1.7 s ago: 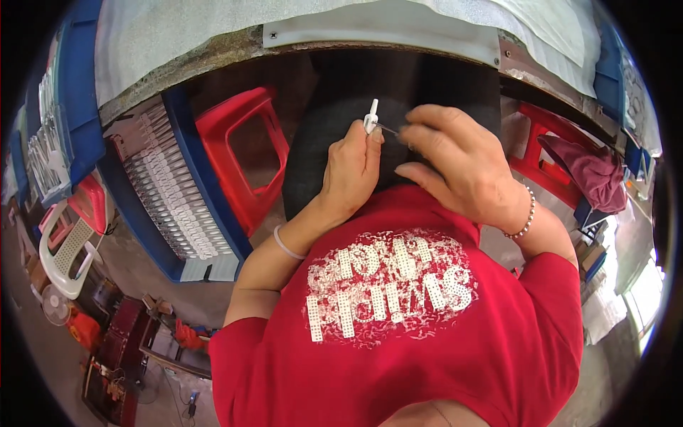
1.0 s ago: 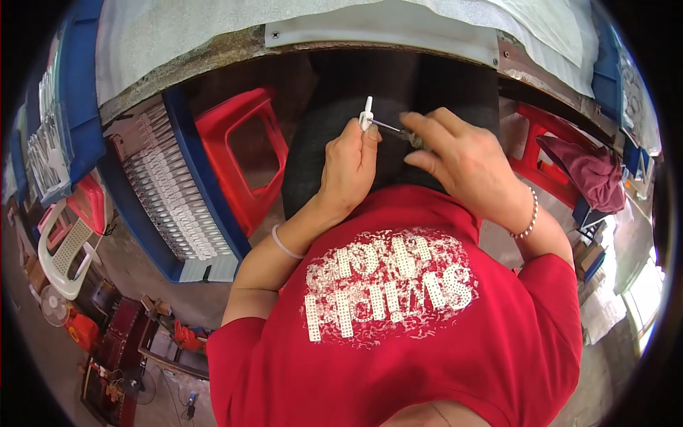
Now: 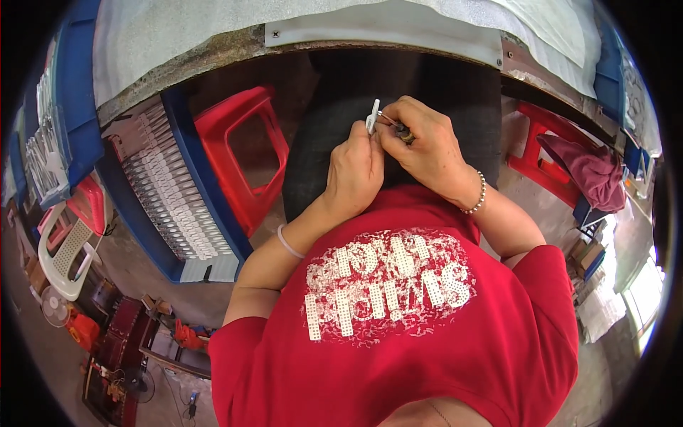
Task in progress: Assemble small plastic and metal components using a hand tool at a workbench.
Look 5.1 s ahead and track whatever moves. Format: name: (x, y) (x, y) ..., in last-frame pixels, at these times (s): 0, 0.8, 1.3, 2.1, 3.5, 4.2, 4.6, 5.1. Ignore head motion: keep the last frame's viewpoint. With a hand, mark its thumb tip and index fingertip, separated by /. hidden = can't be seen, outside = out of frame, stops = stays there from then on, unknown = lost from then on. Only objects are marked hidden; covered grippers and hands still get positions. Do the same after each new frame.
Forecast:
small screwdriver with dark handle: (398, 127) (428, 146) (437, 152) (481, 119) hidden hidden hidden hidden
metal handle with white plastic tip: (371, 122) (379, 122) (378, 120) (380, 116) (381, 109) (376, 102) (380, 100) (374, 103)
left hand: (376, 134)/(372, 135) (387, 130)/(392, 149) (380, 130)/(392, 146) (388, 126)/(393, 137) (390, 118)/(400, 127) (385, 111)/(394, 117) stops
right hand: (382, 129)/(389, 122) (402, 144)/(410, 135) (405, 147)/(411, 132) (477, 112)/(477, 110) unknown

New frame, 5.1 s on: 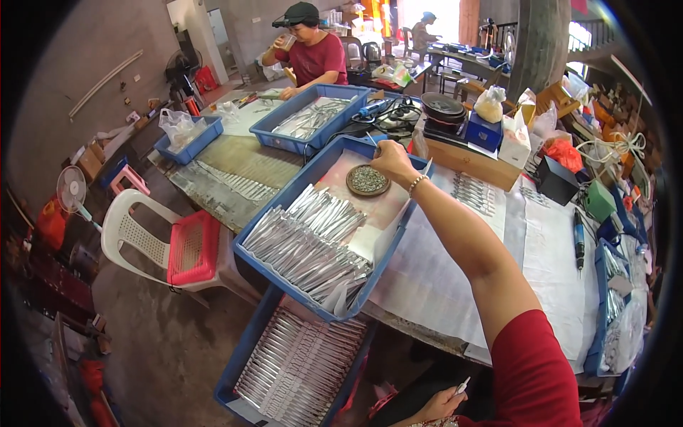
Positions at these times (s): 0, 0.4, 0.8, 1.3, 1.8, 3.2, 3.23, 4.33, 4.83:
small screwdriver with dark handle: (377, 148) (463, 231) (522, 361) (512, 412) (510, 410) hidden hidden hidden hidden
metal handle with white plastic tip: (460, 390) (457, 389) (462, 396) (485, 402) (483, 403) (478, 410) (478, 410) (530, 202) (525, 201)
left hand: (464, 395)/(465, 399) (460, 395)/(463, 399) (464, 406)/(465, 410) (488, 410)/(491, 412) (486, 412)/(483, 412) (481, 417)/(487, 416) (480, 418)/(487, 414) (456, 400)/(462, 392) (450, 401)/(450, 395)
right hand: (378, 162)/(378, 159) (441, 246)/(433, 241) (499, 370)/(500, 368) (493, 409)/(502, 406) (490, 407)/(498, 405) (507, 405)/(507, 398) (505, 409)/(506, 401) (542, 211)/(541, 206) (536, 208)/(538, 205)

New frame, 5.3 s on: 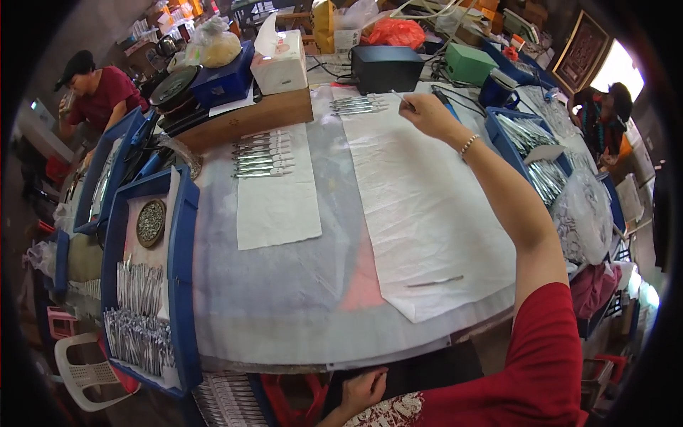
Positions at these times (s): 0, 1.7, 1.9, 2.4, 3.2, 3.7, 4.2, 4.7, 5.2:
small screwdriver with dark handle: (406, 102) hidden hidden (386, 96) (414, 397) (389, 386) (383, 376) (386, 369) (374, 362)
left hand: (384, 376)/(385, 368) (381, 381)/(379, 369) (380, 380)/(378, 369) (378, 379)/(377, 368) (372, 339)/(362, 321) (374, 362)/(375, 348) (353, 124)/(349, 124) (338, 118)/(339, 114) unknown
right hand: (402, 113)/(404, 111) (383, 113)/(378, 110) (388, 112)/(386, 109) (387, 107)/(386, 103) (421, 406)/(416, 397) (390, 402)/(382, 398) (376, 388)/(369, 389) (385, 385)/(377, 388) (367, 381)/(369, 380)

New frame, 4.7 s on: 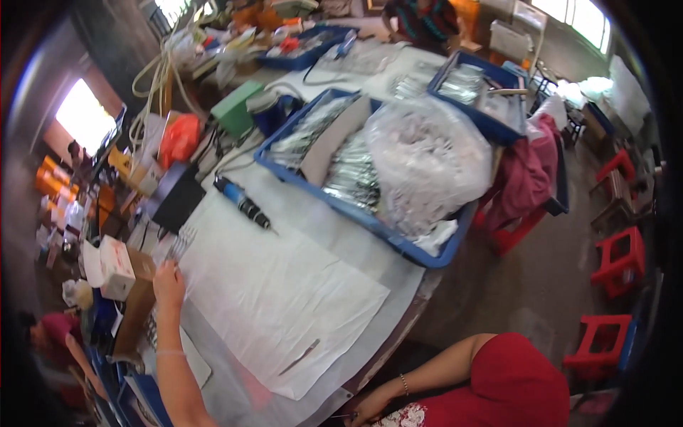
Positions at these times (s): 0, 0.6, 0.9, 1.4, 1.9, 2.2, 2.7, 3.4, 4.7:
small screwdriver with dark handle: (348, 416) (345, 410) (349, 409) (348, 410) (348, 412) (348, 412) (346, 411) (363, 421) (356, 425)
right hand: outside (351, 426)/(356, 423) (355, 425)/(356, 423) (355, 425)/(355, 424) (355, 426)/(356, 426) (355, 426)/(356, 425) (356, 423)/(355, 421) outside outside

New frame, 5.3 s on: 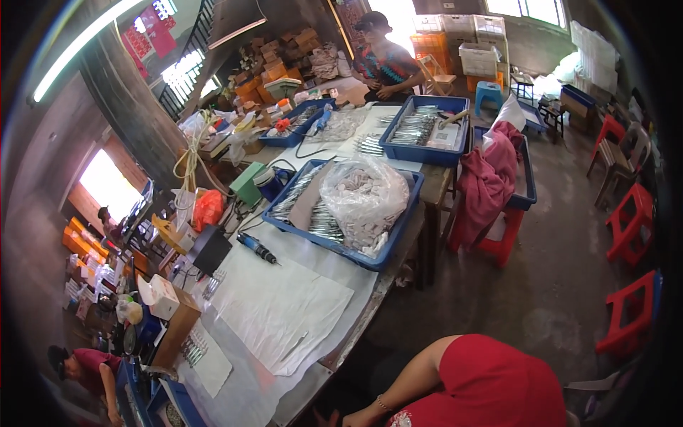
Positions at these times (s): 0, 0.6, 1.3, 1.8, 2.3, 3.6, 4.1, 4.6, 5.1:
small screwdriver with dark handle: (347, 425) outside outside outside outside outside (365, 422) (370, 408) (361, 414)
left hand: (327, 396)/(309, 398) (345, 418)/(324, 414) outside/(329, 424) unknown
right hand: outside outside outside outside outside outside (376, 416)/(379, 416) (372, 418)/(376, 419) (361, 425)/(368, 425)

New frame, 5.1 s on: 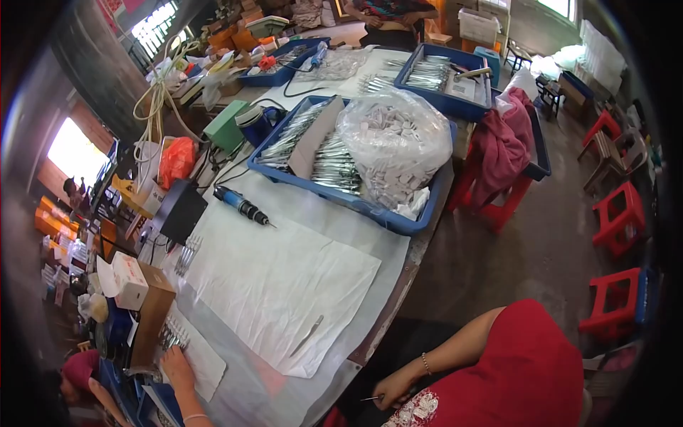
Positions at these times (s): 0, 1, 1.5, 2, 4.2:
small screwdriver with dark handle: (377, 398) (371, 412) (358, 408) (349, 404) (348, 390)
metal handle with white plastic tip: (182, 344) (299, 384) (397, 391) (399, 377) (397, 373)
left hand: (178, 356)/(177, 353) outside (399, 397)/(397, 391) (398, 379)/(405, 377) (394, 373)/(401, 369)
right hand: (380, 411)/(386, 410) (379, 422)/(386, 420) (383, 411)/(381, 411) (376, 403)/(383, 403) (374, 383)/(383, 387)

